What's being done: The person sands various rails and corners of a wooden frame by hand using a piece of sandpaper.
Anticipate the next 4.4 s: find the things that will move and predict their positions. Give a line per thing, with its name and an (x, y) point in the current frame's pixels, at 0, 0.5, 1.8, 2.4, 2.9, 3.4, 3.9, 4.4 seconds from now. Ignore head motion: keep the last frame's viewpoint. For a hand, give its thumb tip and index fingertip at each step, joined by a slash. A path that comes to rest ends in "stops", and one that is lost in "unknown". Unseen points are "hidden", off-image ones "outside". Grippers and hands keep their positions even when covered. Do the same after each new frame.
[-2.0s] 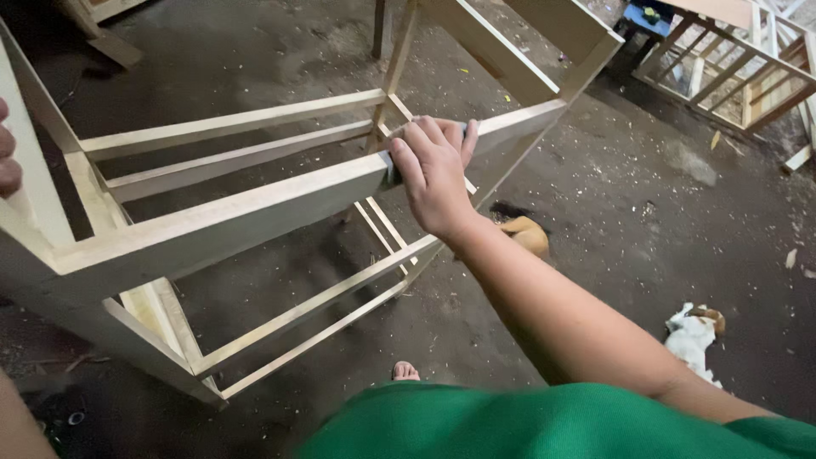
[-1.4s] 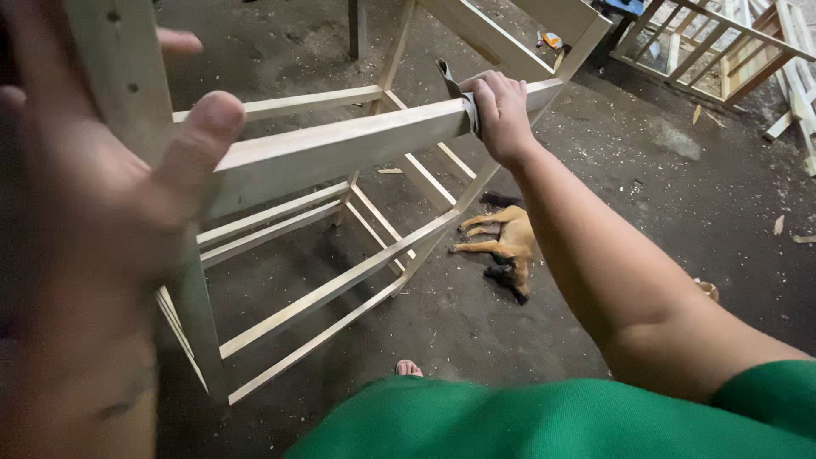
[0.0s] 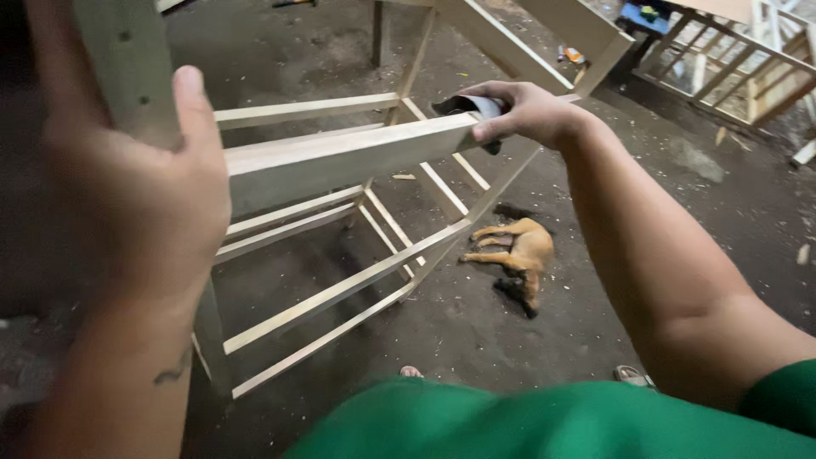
grey sandpaper sheet: (474, 112) (482, 126) (407, 145) (497, 125) (467, 134) stops
left hand: (178, 120)/(73, 44) (180, 92)/(112, 31) (121, 112)/(6, 39) outside outside outside (313, 237)/(286, 247) (280, 268)/(255, 258)
right hand: (476, 137)/(463, 99) (477, 102)/(476, 114) (344, 170)/(361, 143) (468, 128)/(457, 131) (426, 146)/(423, 144) (421, 169)/(421, 136) (434, 169)/(414, 143) (433, 169)/(413, 144)

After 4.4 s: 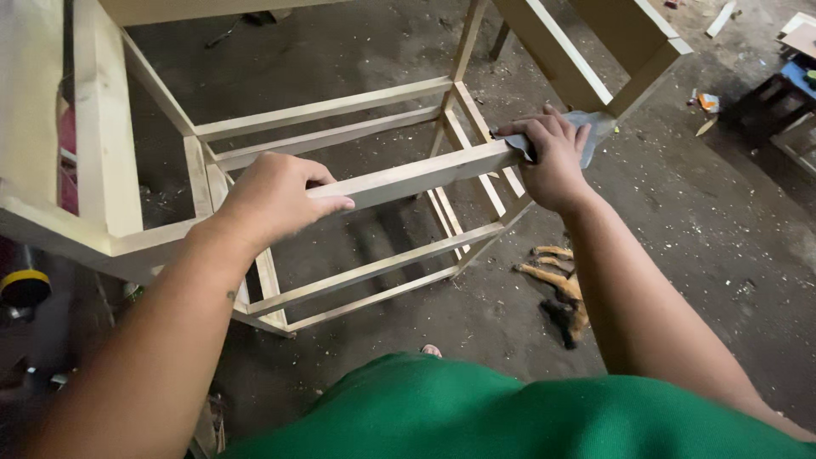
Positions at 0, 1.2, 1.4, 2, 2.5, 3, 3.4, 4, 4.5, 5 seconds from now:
grey sandpaper sheet: (558, 138) (561, 138) (555, 140) (457, 127) (419, 171) (407, 199) (413, 157) (403, 193) (355, 201) (369, 198)
left hand: (350, 206)/(333, 192) (379, 255)/(366, 181) (336, 274)/(299, 196) (262, 211)/(232, 164) (389, 144)/(395, 145) (363, 139)/(365, 145) (309, 146)/(309, 160) (154, 193)/outside (58, 182)/(4, 147) (58, 176)/(23, 159)
right hand: (513, 163)/(502, 133) (513, 160)/(505, 135) (518, 160)/(502, 134) (459, 139)/(436, 117) (464, 138)/(440, 139) (431, 162)/(426, 164) (430, 145)/(417, 141) (390, 217)/(343, 171) (357, 224)/(305, 187) (365, 220)/(317, 181)

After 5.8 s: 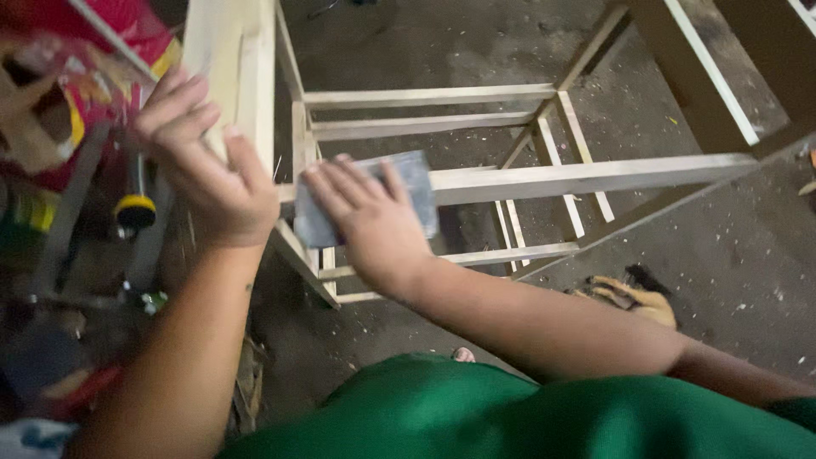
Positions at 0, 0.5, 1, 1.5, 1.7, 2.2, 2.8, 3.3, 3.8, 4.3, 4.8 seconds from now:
grey sandpaper sheet: (366, 200) (357, 204) (344, 207) (331, 204) (429, 201) (412, 200) (343, 209) (320, 204) (309, 201) (321, 203) (395, 201)
left hand: (229, 130)/(213, 111) (225, 136)/(209, 117) (228, 138)/(209, 115) (222, 136)/(202, 115) (220, 140)/(199, 114) (210, 140)/(191, 113) (206, 146)/(189, 116) (208, 150)/(189, 114) (200, 155)/(179, 115) (193, 156)/(169, 123) (186, 153)/(160, 122)
right hand: (363, 228)/(320, 170) (361, 234)/(312, 177) (349, 233)/(295, 182) (336, 231)/(281, 184) (416, 230)/(370, 175) (396, 229)/(354, 173) (344, 238)/(285, 180) (313, 231)/(256, 179) (306, 220)/(246, 173) (314, 232)/(247, 180) (379, 227)/(323, 170)

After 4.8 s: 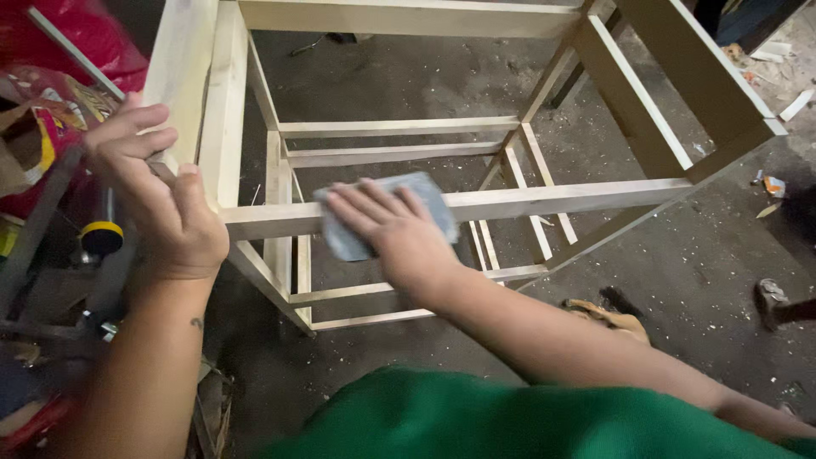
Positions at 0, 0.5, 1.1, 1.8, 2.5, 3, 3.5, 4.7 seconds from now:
grey sandpaper sheet: (386, 217) (351, 223) (339, 219) (363, 213) (532, 203) (665, 201) (684, 205) (625, 204)
left hand: (191, 172)/(169, 144) (186, 168)/(168, 147) (190, 168)/(169, 145) (191, 166)/(177, 144) (365, 213)/(366, 178) (439, 196)/(414, 204) (449, 187)/(417, 214) (447, 185)/(417, 211)
right hand: (372, 242)/(318, 189) (344, 257)/(286, 211) (339, 250)/(278, 202) (368, 239)/(304, 192) (523, 216)/(482, 174) (629, 198)/(616, 162) (651, 200)/(639, 160) (609, 220)/(601, 173)

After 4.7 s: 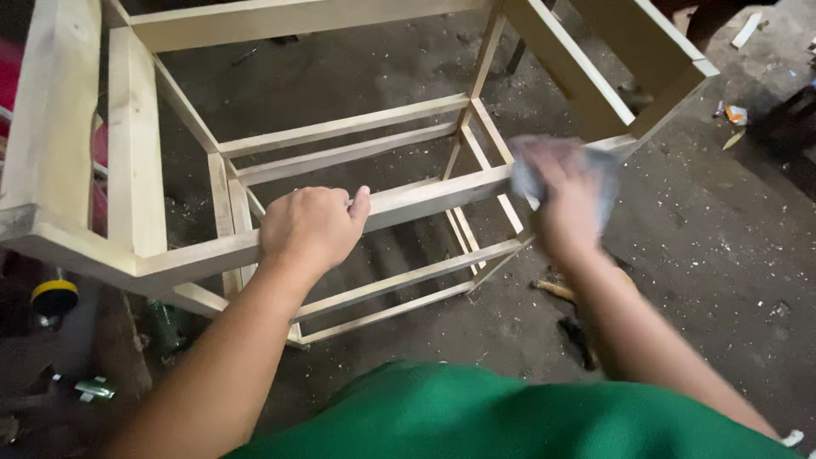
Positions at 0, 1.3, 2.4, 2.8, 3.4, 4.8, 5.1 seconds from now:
grey sandpaper sheet: (564, 179) (531, 185) (610, 173) (608, 171) (627, 320) (531, 218) (519, 215)
left hand: (365, 192)/(343, 222) (366, 193)/(346, 223) (364, 196)/(346, 224) (361, 195)/(345, 220) (362, 197)/(347, 218) (526, 182)/(494, 169) (525, 179)/(491, 167)
right hand: (551, 198)/(535, 150) (531, 200)/(510, 157) (561, 170)/(572, 132) (593, 193)/(583, 145) (624, 318)/(617, 316) (519, 205)/(520, 190) (520, 206)/(512, 199)

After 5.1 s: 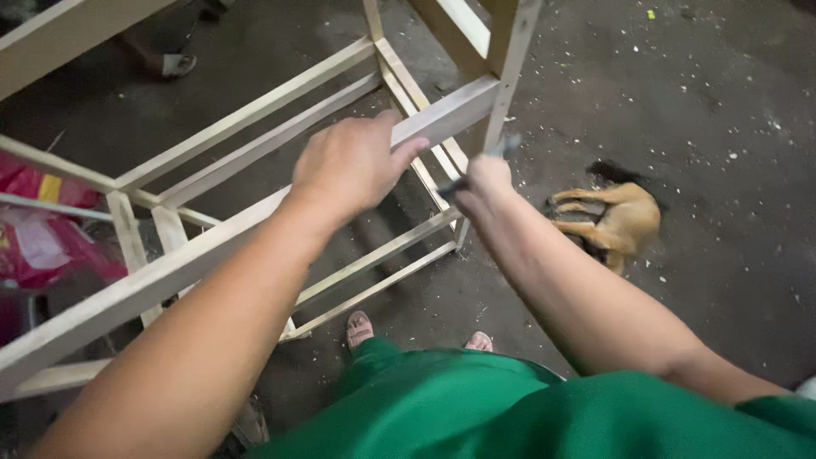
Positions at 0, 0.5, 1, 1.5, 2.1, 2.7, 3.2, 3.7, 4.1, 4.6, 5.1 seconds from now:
grey sandpaper sheet: (482, 166) (490, 169) (489, 143) (491, 169) (516, 65) (517, 39) (487, 191) (511, 221) (514, 226) (617, 45) outside
left hand: (427, 141)/(391, 132) (427, 143)/(390, 135) (424, 144)/(390, 138) (425, 142)/(390, 136) (423, 144)/(388, 138) (415, 143)/(384, 136) (430, 133)/(396, 104) (534, 35)/outside (554, 47)/outside (453, 105)/(420, 24) (448, 132)/(423, 124)
right hand: (479, 155)/(470, 147) (482, 153)/(470, 153) (482, 153)/(470, 150) (489, 161)/(479, 150) (506, 83)/(537, 16) (510, 50)/outside (506, 212)/(490, 176) (523, 235)/(505, 219) (527, 240)/(512, 227) (604, 82)/(587, 58) (547, 27)/outside

